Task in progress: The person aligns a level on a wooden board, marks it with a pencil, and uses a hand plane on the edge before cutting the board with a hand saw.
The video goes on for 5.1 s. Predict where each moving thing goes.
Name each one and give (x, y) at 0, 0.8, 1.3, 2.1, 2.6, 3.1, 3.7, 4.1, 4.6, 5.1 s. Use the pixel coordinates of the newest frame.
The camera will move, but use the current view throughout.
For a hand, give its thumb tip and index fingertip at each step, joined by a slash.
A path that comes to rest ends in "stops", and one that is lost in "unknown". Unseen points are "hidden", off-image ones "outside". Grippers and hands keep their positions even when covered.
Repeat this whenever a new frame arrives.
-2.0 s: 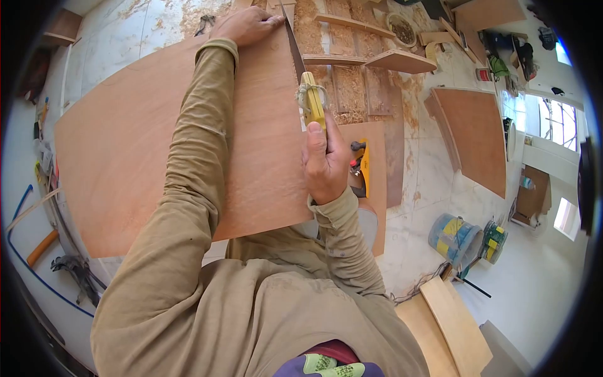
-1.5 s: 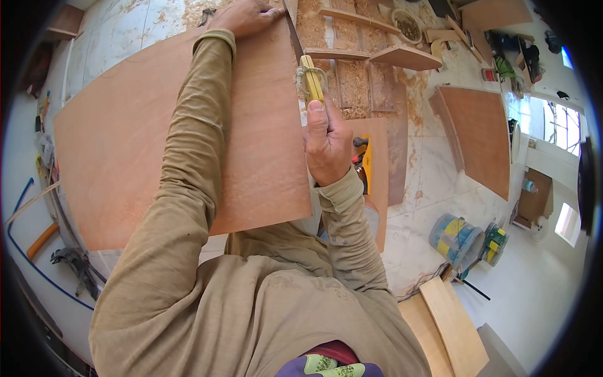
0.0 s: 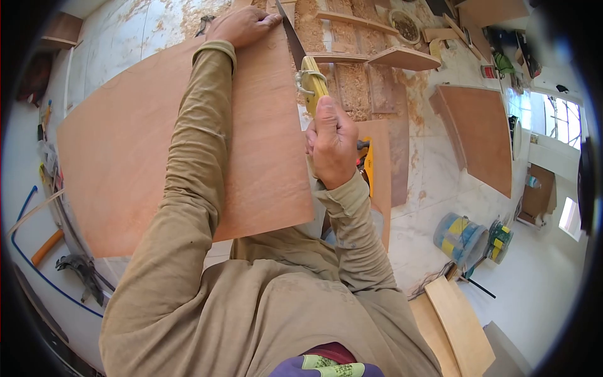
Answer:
hand saw with yellow handle: (308, 67) (307, 73) (310, 76) (293, 29) (301, 53) (314, 88) (299, 53) (312, 92) (315, 100) (301, 64)
large plywood board: (170, 143) (171, 142) (169, 141) (169, 145) (171, 145) (170, 145) (173, 143) (193, 124) (181, 130) (173, 142)
right hand: (321, 99)/(311, 119) (320, 100)/(306, 109) (326, 102)/(314, 126) (306, 48)/(292, 64) (320, 74)/(307, 96) (329, 104)/(315, 126) (311, 76)/(296, 83) (320, 131)/(321, 110) (326, 132)/(312, 124) (319, 92)/(307, 117)

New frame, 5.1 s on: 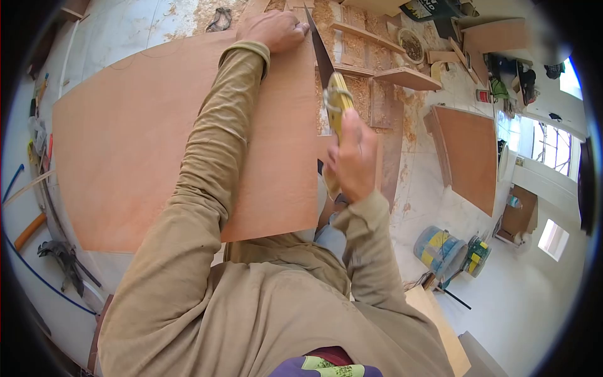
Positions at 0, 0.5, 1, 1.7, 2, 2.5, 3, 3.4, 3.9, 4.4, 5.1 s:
hand saw with yellow handle: (334, 83) (327, 46) (320, 33) (340, 121) (335, 71) (361, 119) (343, 92) (345, 99) (426, 184) (408, 221) (402, 236)
large plywood board: (181, 137) (180, 136) (183, 135) (182, 135) (181, 136) (186, 140) (186, 141) (183, 138) (221, 138) (224, 146) (168, 130)
left hand: (306, 27)/(289, 30) (306, 25)/(290, 27) (305, 23)/(286, 27) (304, 23)/(287, 26) (298, 19)/(284, 24) (310, 26)/(293, 25) (314, 28)/(297, 28) (309, 28)/(296, 28) (309, 26)/(288, 25) (298, 21)/(269, 26) outside
right hand: (348, 113)/(330, 133) (339, 52)/(321, 72) (332, 34)/(318, 58) (356, 153)/(338, 165) (348, 78)/(334, 93) (359, 133)/(337, 133) (349, 107)/(327, 126) (348, 118)/(331, 137) (417, 196)/(402, 201) (392, 223)/(405, 223) (392, 239)/(391, 236)

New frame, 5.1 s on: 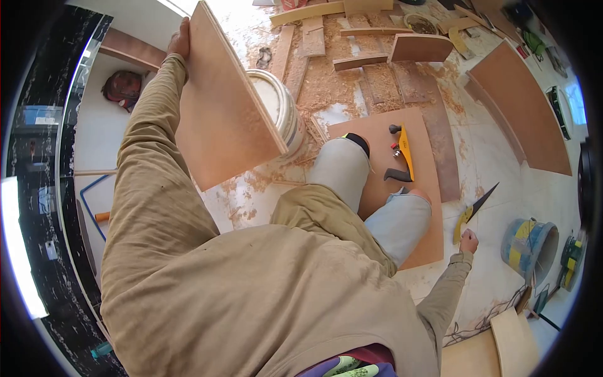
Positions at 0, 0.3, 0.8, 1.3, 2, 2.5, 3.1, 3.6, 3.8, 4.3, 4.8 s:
large plywood board: (221, 108) (185, 99) (156, 70) (210, 104) (243, 113) (235, 123) (232, 132) (240, 119) (240, 115) (246, 127) (244, 117)
yellow hand plane: (401, 154) (401, 154) (401, 154) (401, 154) (403, 148) (369, 172) (347, 138) (351, 130) (421, 172) (434, 244) (427, 228)
left hand: (184, 19)/(190, 33) (108, 43)/(113, 55) (118, 5)/(106, 16) (258, 98)/(257, 89) (295, 135)/(315, 113) (299, 145)/(316, 114) (295, 102)/(284, 82) (297, 100)/(286, 78) (287, 95)/(281, 79) (270, 176)/(264, 153) (279, 158)/(270, 129)
right hand: (466, 229)/(466, 228) (479, 235)/(475, 235) (455, 171)/(454, 166) (428, 184)/(428, 180) (390, 171)/(393, 163) (402, 186)/(395, 193) (374, 153)/(372, 162) (379, 133)/(378, 144) (435, 181)/(433, 194) (421, 248)/(421, 254) (404, 239)/(410, 233)

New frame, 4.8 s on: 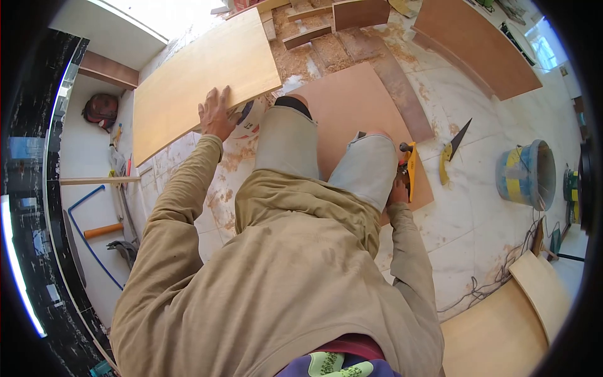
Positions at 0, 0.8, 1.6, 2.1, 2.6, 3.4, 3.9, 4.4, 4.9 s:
hand saw with yellow handle: (450, 149) (449, 149) (458, 111) (268, 41) (252, 40) (267, 20) (243, 8) (236, 6) (237, 6)
large plywood board: (203, 80) (209, 78) (206, 77) (202, 89) (189, 93) (184, 72) (196, 54) stops
left hand: (238, 114)/(226, 86) (245, 98)/(241, 72) (237, 99)/(227, 72) (210, 84)/(203, 73) (204, 88)/(194, 78) (246, 44)/(239, 33) (250, 46)/(238, 34) stops
right hand: (387, 188)/(392, 181) (439, 165)/(449, 165) (446, 126)/(450, 126) (268, 62)/(276, 51) (253, 64)/(264, 57) (273, 54)/(278, 62) (241, 45)/(257, 56) (234, 41)/(251, 53) (232, 42)/(249, 51)

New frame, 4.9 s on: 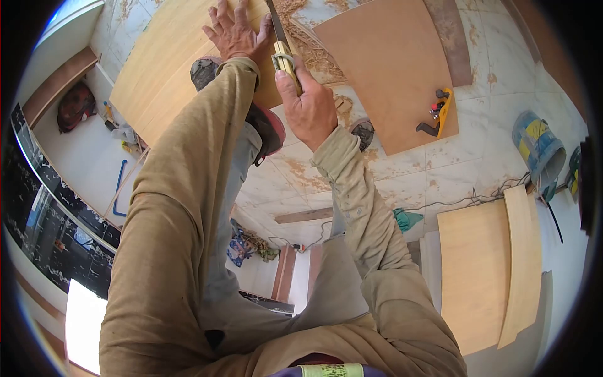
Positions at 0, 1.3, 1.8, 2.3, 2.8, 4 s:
hand saw with yellow handle: (282, 47) (277, 35) (287, 65) (281, 40) (286, 59) (281, 44)
right hand: (279, 78)/(296, 61) (275, 64)/(289, 56) (282, 89)/(298, 76) (277, 62)/(291, 53) (285, 87)/(298, 76) (282, 73)/(297, 60)

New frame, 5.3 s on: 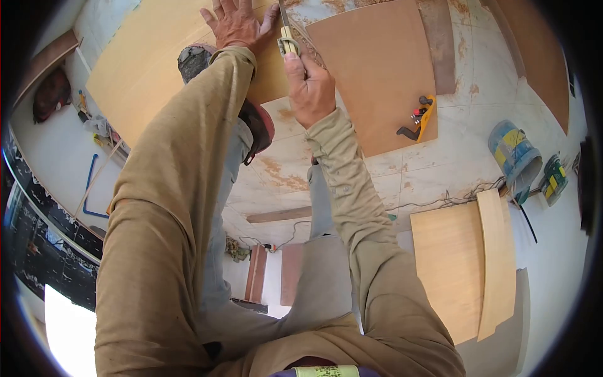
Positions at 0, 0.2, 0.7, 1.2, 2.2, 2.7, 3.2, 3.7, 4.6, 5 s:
hand saw with yellow handle: (286, 33) (300, 75) (288, 35) (302, 71) (291, 42) (297, 66) (289, 30) (299, 66) stops
large plywood board: (179, 52) (185, 43) (191, 38) stops
right hand: (289, 66)/(295, 55) (304, 104)/(310, 86) (286, 57)/(298, 46) (303, 99)/(311, 84) (291, 66)/(298, 57) (294, 91)/(301, 78) (288, 55)/(299, 46) (299, 89)/(305, 76) (300, 100)/(306, 82) (296, 82)/(303, 72)

